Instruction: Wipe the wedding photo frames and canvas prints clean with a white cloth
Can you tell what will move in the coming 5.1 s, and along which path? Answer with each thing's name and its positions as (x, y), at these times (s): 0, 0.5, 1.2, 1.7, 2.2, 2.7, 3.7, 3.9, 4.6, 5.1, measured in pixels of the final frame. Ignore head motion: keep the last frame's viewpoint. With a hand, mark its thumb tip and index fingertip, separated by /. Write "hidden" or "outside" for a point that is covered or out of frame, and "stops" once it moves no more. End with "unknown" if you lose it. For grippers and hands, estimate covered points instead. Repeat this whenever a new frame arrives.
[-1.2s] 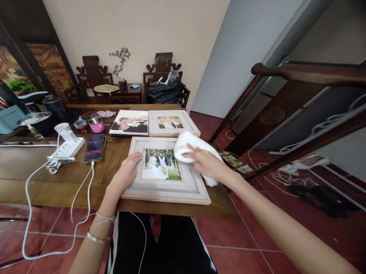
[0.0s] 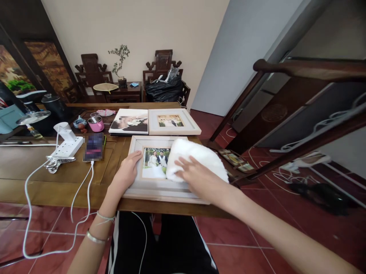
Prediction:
white cloth: (196, 161) (187, 148) (192, 172) (184, 154) (181, 153) (182, 172) (182, 179) (177, 172) (179, 179) (167, 139)
left hand: (133, 163)/(144, 155) (133, 164)/(144, 155) (133, 164)/(144, 155) (134, 164)/(143, 154) (135, 163)/(144, 154) (136, 163)/(144, 154) (136, 163)/(145, 155) (136, 163)/(144, 154) (136, 163)/(144, 154) (142, 159)/(142, 147)
right hand: (191, 180)/(176, 175) (185, 163)/(168, 155) (197, 189)/(171, 184) (184, 171)/(167, 165) (179, 168)/(160, 159) (181, 189)/(159, 184) (171, 193)/(159, 191) (169, 187)/(152, 177) (174, 194)/(160, 199) (156, 151)/(147, 144)

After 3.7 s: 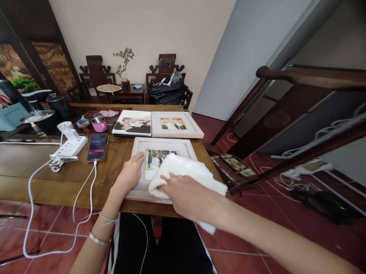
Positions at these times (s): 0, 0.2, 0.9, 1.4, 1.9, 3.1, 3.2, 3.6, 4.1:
white cloth: (185, 181) (180, 174) (182, 181) (170, 141) (164, 167) (160, 179) (162, 179) (181, 182) (164, 142)
left hand: (138, 164)/(147, 156) (138, 164)/(147, 156) (138, 164)/(146, 156) (145, 160)/(145, 148) (145, 161)/(144, 150) (141, 157)/(145, 152) (140, 159)/(145, 153) (144, 159)/(147, 150) (146, 161)/(146, 150)
right hand: (175, 195)/(162, 193) (172, 189)/(154, 178) (178, 196)/(163, 201) (158, 153)/(150, 145) (153, 188)/(143, 182) (142, 204)/(136, 194) (150, 205)/(140, 194) (173, 205)/(158, 197) (153, 154)/(145, 150)

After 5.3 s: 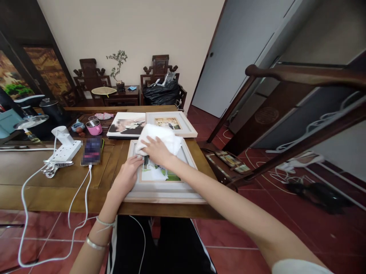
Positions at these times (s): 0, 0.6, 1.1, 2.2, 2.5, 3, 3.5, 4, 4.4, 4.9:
white cloth: (159, 142) (188, 142) (196, 151) (190, 140) (204, 164) (191, 145) (211, 185) (202, 181) (206, 167) (202, 161)
left hand: (133, 170)/(146, 162) (131, 164)/(141, 155) (134, 168)/(147, 160) (139, 163)/(142, 156) stops
right hand: (152, 153)/(145, 150) (191, 153)/(174, 152) (203, 167)/(182, 164) (187, 149)/(176, 148) (205, 182)/(187, 179) (191, 158)/(176, 152) (208, 205)/(185, 200) (197, 201)/(178, 196) (211, 186)/(193, 186) (204, 179)/(187, 178)

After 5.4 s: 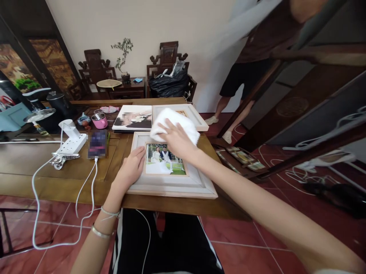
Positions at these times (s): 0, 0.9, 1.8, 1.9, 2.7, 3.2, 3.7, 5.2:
white cloth: (174, 128) (218, 159) (206, 159) (217, 182) (194, 151) (191, 145) (198, 172) (182, 139)
right hand: (172, 142)/(157, 136) (216, 176)/(196, 175) (197, 176)/(183, 172) (211, 198)/(189, 194) (187, 167)/(174, 163) (188, 159)/(171, 147) (197, 186)/(176, 186) (177, 153)/(164, 148)

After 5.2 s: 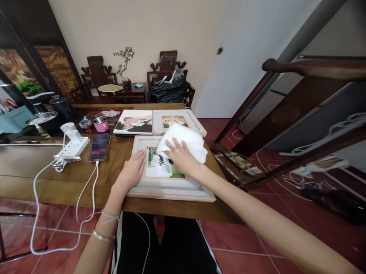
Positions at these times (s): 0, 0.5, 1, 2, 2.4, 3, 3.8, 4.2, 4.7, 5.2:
white cloth: (182, 144) (183, 156) (180, 160) (167, 157) (183, 175) (188, 177) (220, 176) (166, 186) (226, 190) (198, 140)
left hand: (145, 162)/(148, 153) (145, 161)/(148, 153) (145, 162)/(148, 154) (142, 157)/(143, 147) (145, 162)/(147, 152) (140, 162)/(146, 154) (136, 165)/(146, 155) stops
right hand: (177, 157)/(165, 152) (177, 171)/(161, 161) (174, 176)/(158, 172) (148, 173)/(140, 166) (180, 199)/(158, 189) (183, 203)/(160, 189) (220, 196)/(194, 188) (146, 206)/(139, 201) (230, 213)/(201, 203) (198, 148)/(182, 142)

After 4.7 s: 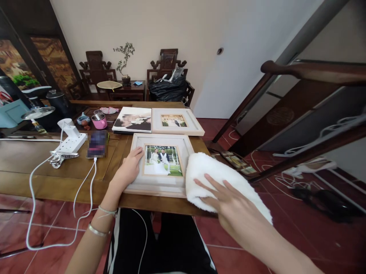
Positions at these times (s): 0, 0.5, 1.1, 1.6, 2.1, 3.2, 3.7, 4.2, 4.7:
white cloth: (222, 187) (197, 139) (204, 167) (196, 159) (183, 146) (170, 154) (170, 143) (180, 136) (180, 144)
left hand: (135, 164)/(146, 152) (135, 162)/(145, 153) (134, 163)/(146, 153) (135, 162)/(145, 153) (135, 163)/(146, 153) (136, 161)/(145, 151) (135, 163)/(146, 154) (135, 163)/(146, 154) (140, 158)/(146, 150)
right hand: (226, 210)/(197, 201) (196, 146)/(181, 141) (207, 187)/(179, 173) (194, 177)/(175, 169) (179, 159)/(162, 149) (168, 170)/(150, 166) (165, 155)/(149, 150) (177, 145)/(162, 146) (174, 155)/(156, 150)

